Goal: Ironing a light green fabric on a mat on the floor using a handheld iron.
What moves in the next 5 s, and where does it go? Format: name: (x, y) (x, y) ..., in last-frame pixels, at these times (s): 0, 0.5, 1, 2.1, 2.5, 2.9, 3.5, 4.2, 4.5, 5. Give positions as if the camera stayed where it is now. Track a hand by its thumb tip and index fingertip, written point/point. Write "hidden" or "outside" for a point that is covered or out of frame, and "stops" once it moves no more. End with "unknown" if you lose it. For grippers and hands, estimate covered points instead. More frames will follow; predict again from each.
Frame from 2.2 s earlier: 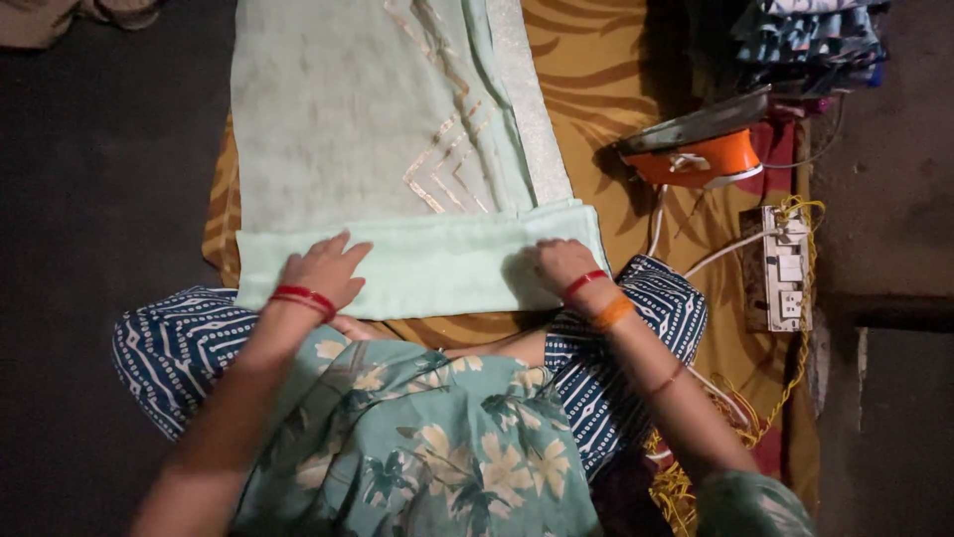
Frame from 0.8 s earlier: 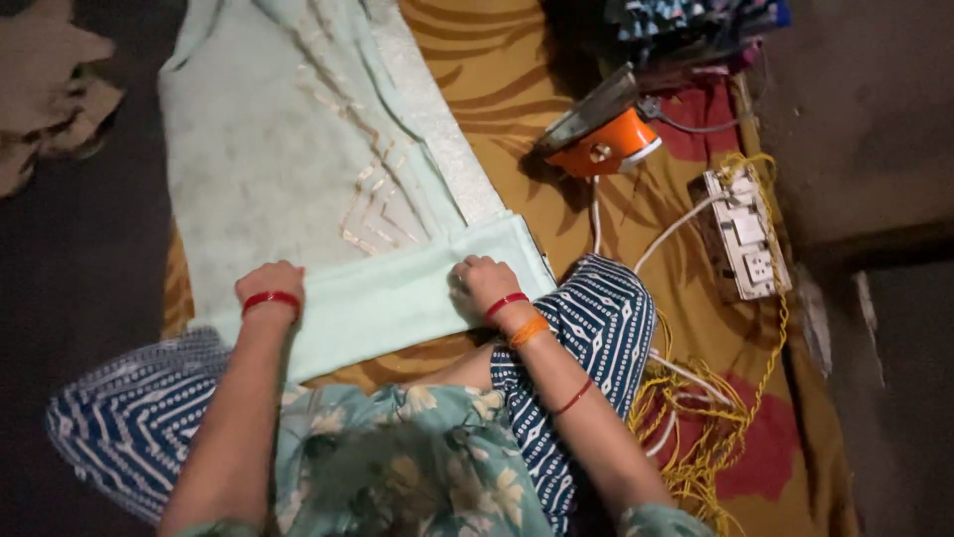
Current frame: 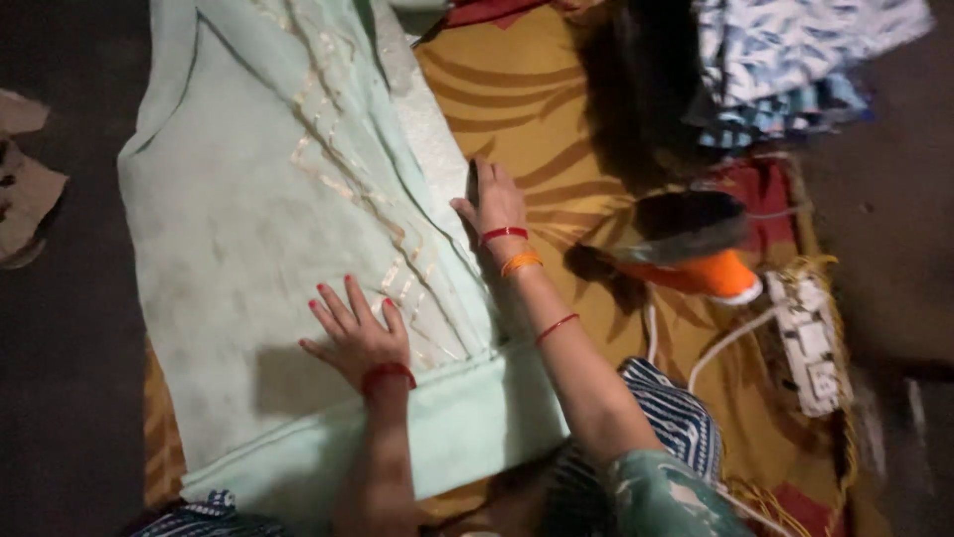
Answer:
light green fabric with gold zigzag trim: (313, 239) (323, 214) (334, 212) (352, 216) (345, 214) (348, 214) (343, 222) (330, 238) (329, 246) (325, 245)
left hand: (387, 303)/(347, 278) (393, 294)/(355, 269) (396, 291)/(358, 264) (394, 299)/(358, 273) (396, 298)/(358, 273) (395, 298)/(358, 272) (391, 303)/(354, 279) (266, 219)/(232, 190) (206, 209)/(172, 190) (355, 264)/(326, 231)
right hand: (454, 201)/(477, 167) (417, 217)/(421, 208) (451, 141)/(448, 147) (517, 100)/(531, 96) (463, 89)/(481, 60) (506, 52)/(515, 47) (474, 178)/(500, 138) (473, 176)/(490, 141) (476, 178)/(486, 144) (467, 176)/(483, 139)

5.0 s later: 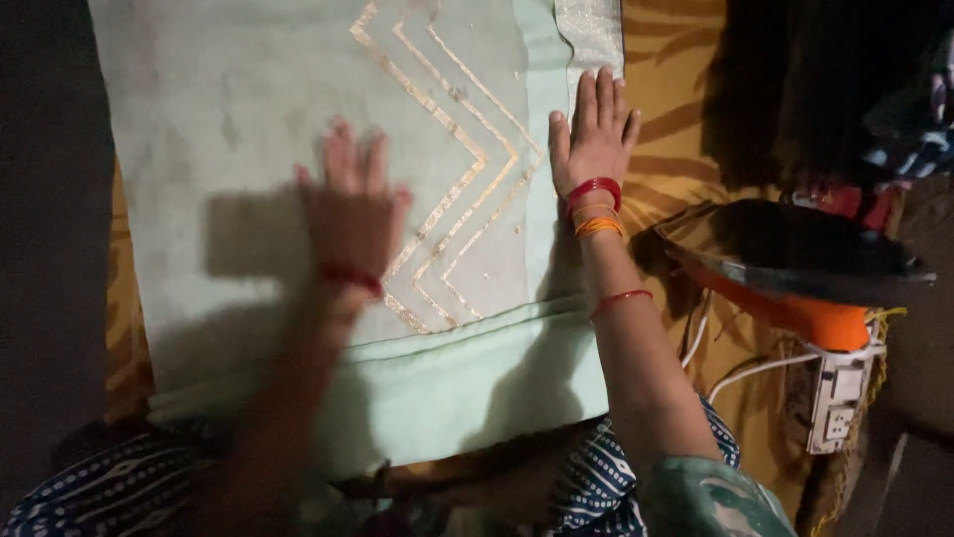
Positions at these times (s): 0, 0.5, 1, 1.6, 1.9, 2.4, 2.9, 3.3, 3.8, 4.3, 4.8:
light green fabric with gold zigzag trim: (358, 149) (359, 153) (360, 150) (358, 154) (364, 153) (370, 153) (356, 135) (364, 151) (380, 148) (386, 143) (390, 179)
left hand: (391, 187)/(366, 132) (250, 180)/(208, 132) (251, 184)/(204, 131) (287, 193)/(233, 141) (389, 249)/(370, 198) (268, 230)/(232, 174) (280, 267)/(232, 211) (328, 300)/(288, 248) (353, 332)/(316, 273) (356, 333)/(324, 275) (352, 362)/(316, 291)
right hand: (556, 115)/(590, 72) (557, 115)/(588, 73) (452, 237)/(472, 170) (525, 205)/(564, 155) (393, 259)/(391, 209) (477, 195)/(511, 138) (501, 261)/(524, 208) (551, 289)/(564, 251) (569, 319)/(587, 282) (558, 313)/(572, 276) (540, 276)/(554, 267)

